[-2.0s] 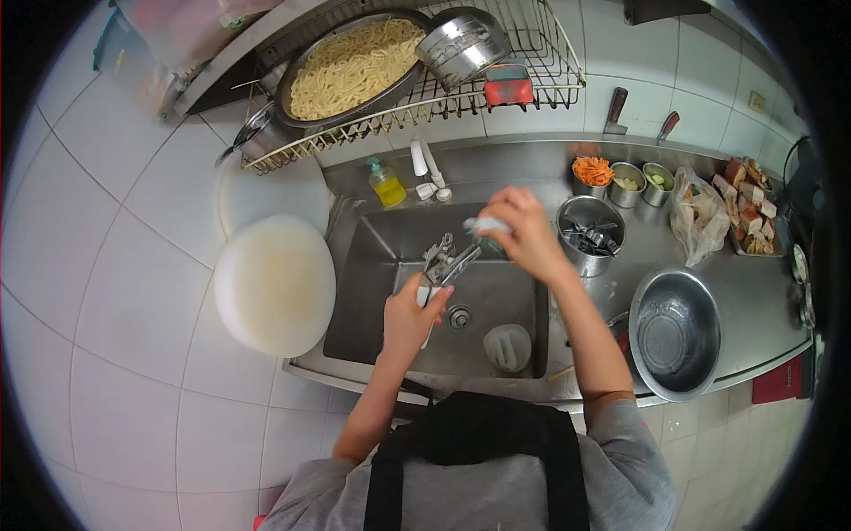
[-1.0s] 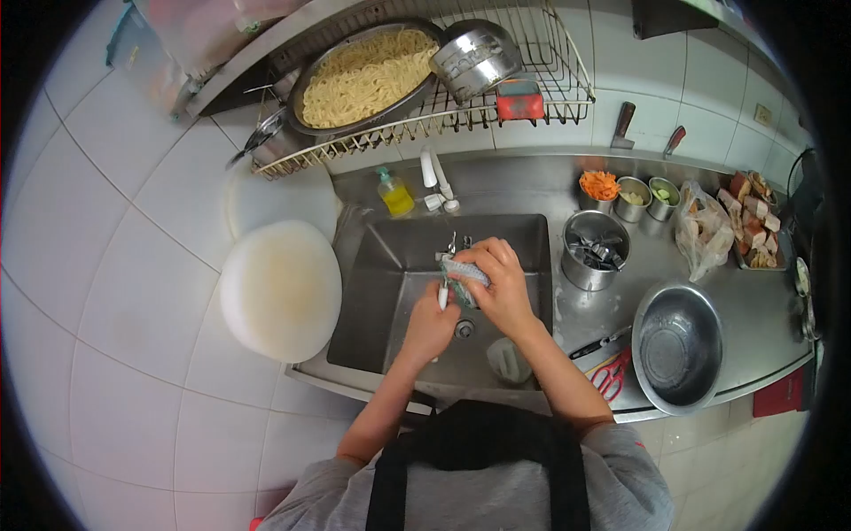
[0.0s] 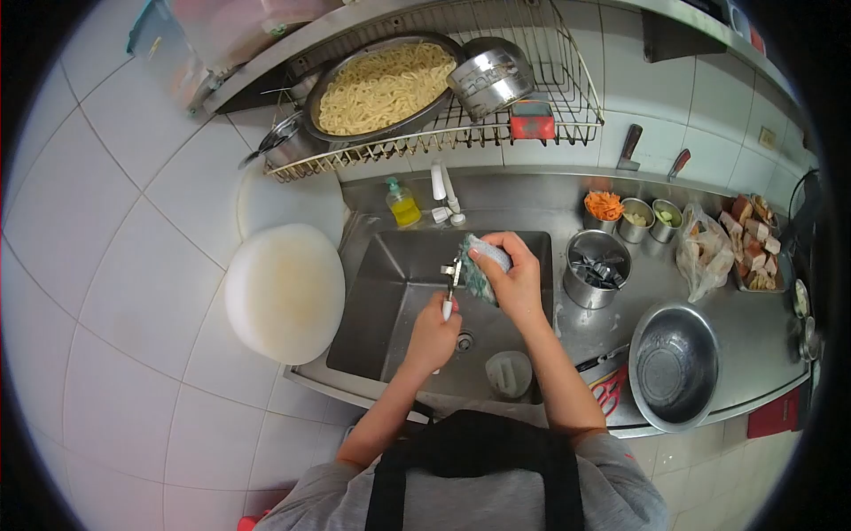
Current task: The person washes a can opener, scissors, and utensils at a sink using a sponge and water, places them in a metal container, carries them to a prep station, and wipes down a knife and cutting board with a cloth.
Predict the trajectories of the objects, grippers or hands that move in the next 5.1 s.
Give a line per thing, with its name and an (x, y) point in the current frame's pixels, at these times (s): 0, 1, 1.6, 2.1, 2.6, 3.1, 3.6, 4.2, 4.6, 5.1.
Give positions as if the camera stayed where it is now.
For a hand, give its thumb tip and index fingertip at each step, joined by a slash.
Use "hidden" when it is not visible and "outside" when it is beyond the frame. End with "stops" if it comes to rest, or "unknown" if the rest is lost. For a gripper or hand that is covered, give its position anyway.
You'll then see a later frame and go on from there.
white-handled can opener: (452, 285) (455, 287) (453, 299) (457, 305) (449, 307) (450, 300) (455, 292) stops
green and grey sponge: (481, 265) (503, 264) (481, 279) (491, 286) (503, 243) (508, 254) (475, 298) (500, 277) (481, 297) (482, 302)
left hand: (455, 315)/(451, 310) (454, 316)/(453, 307) (454, 320)/(451, 309) (454, 322)/(452, 308) (461, 330)/(462, 321) (463, 318)/(476, 307) (467, 301)/(465, 291) (473, 308)/(472, 289) (464, 304)/(460, 286) (467, 305)/(459, 287)
right hand: (474, 256)/(484, 247) (497, 250)/(498, 243) (478, 276)/(474, 264) (487, 284)/(487, 273) (498, 240)/(499, 227) (502, 246)/(502, 238) (469, 293)/(475, 285) (494, 272)/(498, 263) (473, 290)/(484, 281) (473, 291)/(485, 282)

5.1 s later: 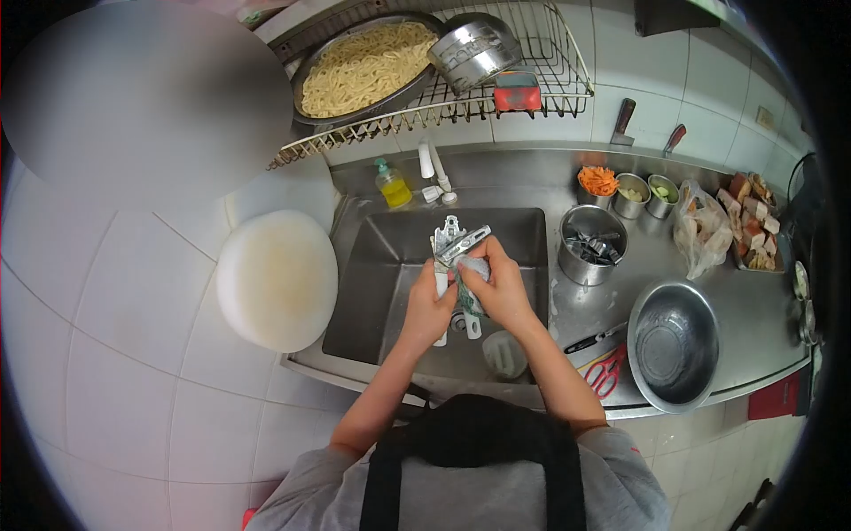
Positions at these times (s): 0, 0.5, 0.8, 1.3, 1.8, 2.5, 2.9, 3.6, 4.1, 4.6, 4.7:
white-handled can opener: (447, 267) (448, 265) (449, 267) (458, 263) (429, 255) (434, 251) (450, 256) (457, 263) stops
green and grey sponge: (472, 280) (479, 280) (477, 283) (487, 277) (496, 268) (455, 283) (478, 260) (478, 278) (488, 280) (475, 283) (480, 280)
left hand: (456, 283)/(448, 266) (459, 284)/(451, 270) (459, 288)/(452, 273) (465, 296)/(468, 278) (447, 281)/(450, 264) (442, 280)/(439, 262) (458, 281)/(458, 268) (464, 290)/(464, 279) (464, 290)/(463, 278) (463, 294)/(463, 275) (463, 299)/(465, 278)
right hand: (462, 269)/(474, 259) (471, 269)/(480, 261) (468, 276)/(478, 267) (479, 269)/(491, 261) (493, 248)/(502, 247) (451, 268)/(454, 257) (471, 252)/(478, 244) (472, 264)/(482, 265) (483, 257)/(488, 261) (469, 265)/(479, 263) (471, 262)/(481, 262)

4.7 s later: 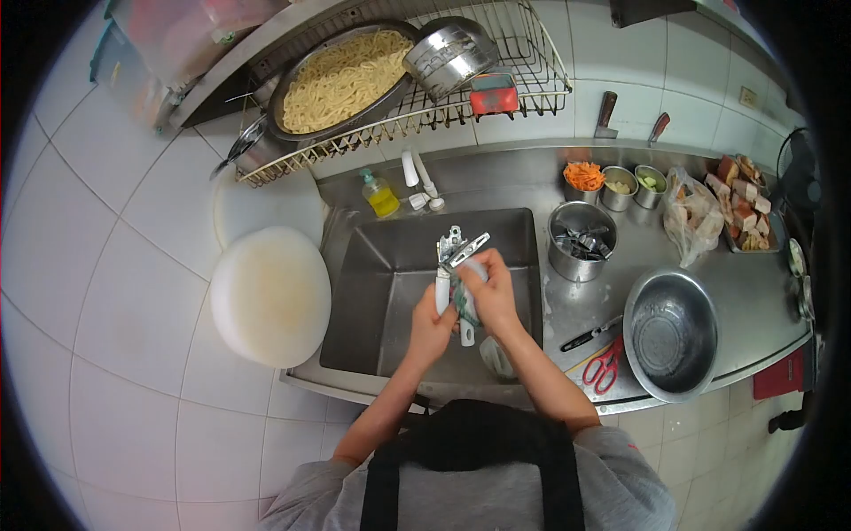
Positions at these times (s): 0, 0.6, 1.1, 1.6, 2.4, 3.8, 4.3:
white-handled can opener: (448, 273) (435, 273) (434, 270) (431, 268) (432, 265) (423, 268) (435, 262)
green and grey sponge: (469, 285) (475, 280) (461, 286) (448, 296) (435, 296) (456, 277) (472, 275)
left hand: (454, 305)/(454, 284) (443, 294)/(443, 286) (444, 292)/(443, 288) (441, 293)/(436, 289) (442, 299)/(446, 290) (440, 294)/(437, 296) (451, 295)/(441, 297)
right hand: (459, 268)/(469, 268) (466, 252)/(465, 256) (458, 264)/(459, 259) (450, 294)/(443, 276) (439, 296)/(431, 275) (459, 280)/(450, 264) (467, 270)/(465, 261)

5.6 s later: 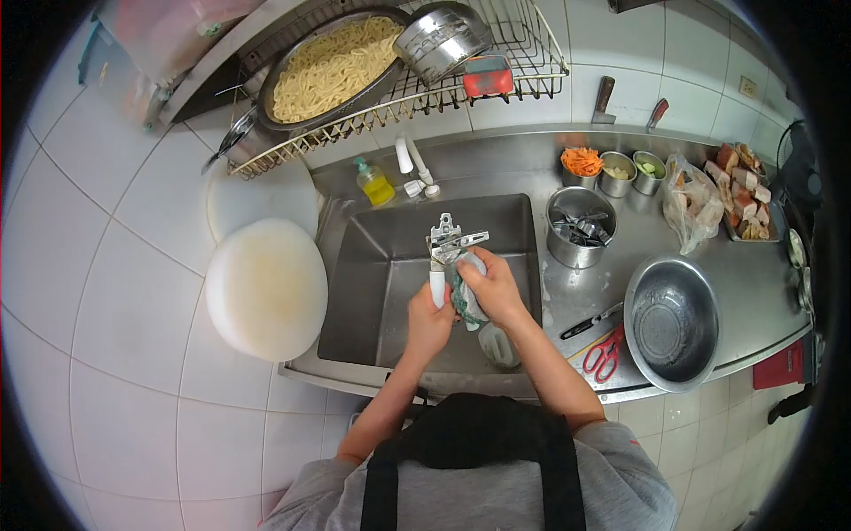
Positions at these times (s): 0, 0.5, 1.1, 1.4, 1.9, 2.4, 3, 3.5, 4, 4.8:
white-handled can opener: (443, 262) (447, 263) (448, 261) (453, 266) (458, 274) (442, 269) (414, 271) (403, 267) (430, 282) (393, 265)
green and grey sponge: (468, 284) (472, 286) (472, 282) (488, 284) (507, 256) (455, 285) (494, 240) (468, 229) (482, 257) (470, 267)
left hand: (450, 298)/(450, 295) (451, 295)/(452, 295) (461, 293)/(456, 294) (466, 298)/(460, 298) (469, 304)/(463, 304) (454, 302)/(456, 292) (432, 297)/(419, 305) (422, 295)/(408, 305) (444, 309)/(432, 316) (418, 287)/(404, 298)
right hand: (461, 265)/(453, 263) (468, 260)/(458, 261) (469, 251)/(468, 252) (488, 246)/(475, 251) (496, 232)/(501, 231) (451, 274)/(453, 264) (488, 229)/(490, 218) (455, 218)/(456, 204) (474, 229)/(469, 233) (459, 262)/(470, 253)

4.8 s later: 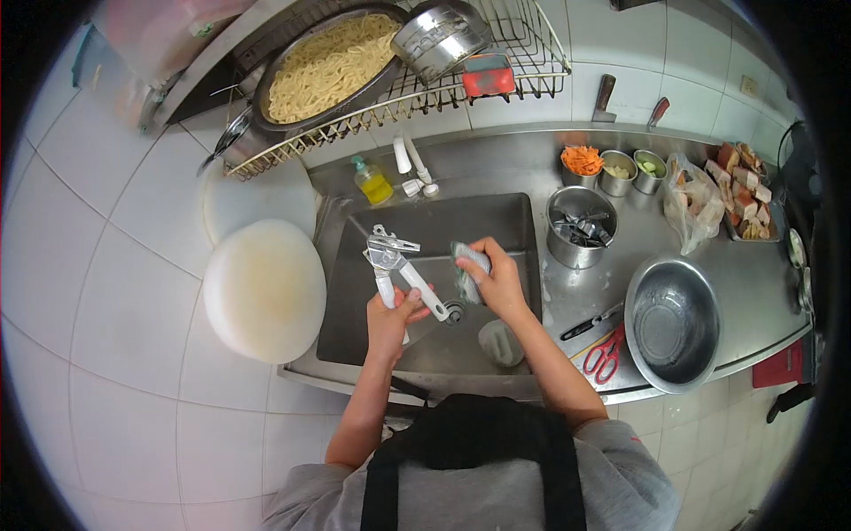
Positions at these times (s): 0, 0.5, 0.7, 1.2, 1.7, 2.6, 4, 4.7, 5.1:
white-handled can opener: (391, 268) (443, 289) (439, 284) (437, 291) (459, 292) (424, 314) (426, 297) (418, 293) (417, 288)
green and grey sponge: (469, 269) (460, 279) (492, 273) (471, 281) (485, 259) (484, 324) (486, 300) (496, 293) (500, 286)
left hand: (417, 291)/(403, 302) (457, 313)/(449, 318) (436, 315)/(430, 308) (425, 302)/(426, 294) (465, 323)/(443, 308) (433, 322)/(433, 320) (445, 317)/(445, 310) (439, 312)/(427, 321) (442, 312)/(426, 322)
right hand: (459, 265)/(469, 255) (459, 273)/(467, 263) (493, 255)/(491, 256) (459, 271)/(462, 260) (477, 246)/(478, 239) (494, 303)/(475, 308) (481, 294)/(483, 285) (510, 276)/(492, 272) (520, 266)/(498, 260)

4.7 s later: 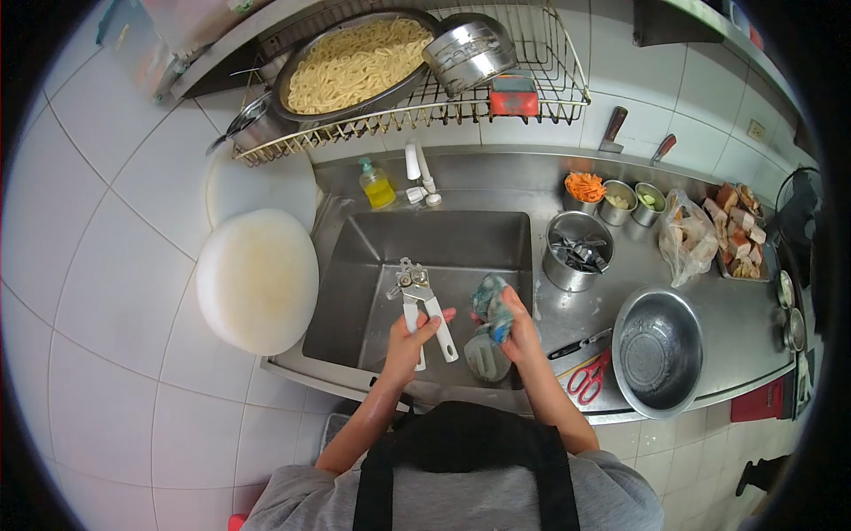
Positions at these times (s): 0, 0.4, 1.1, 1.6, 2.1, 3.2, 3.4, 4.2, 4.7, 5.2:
white-handled can opener: (418, 299) (418, 294) (408, 284) (418, 289) (417, 287) (417, 294) (417, 292) (430, 304) (402, 288) (426, 300)
left hand: (436, 320)/(423, 327) (441, 319)/(424, 328) (430, 308)/(413, 318) (435, 314)/(419, 322) (435, 312)/(419, 322) (436, 323)/(419, 330) (435, 320)/(418, 328) (444, 333)/(424, 338) (420, 317)/(404, 324) (439, 328)/(437, 326)

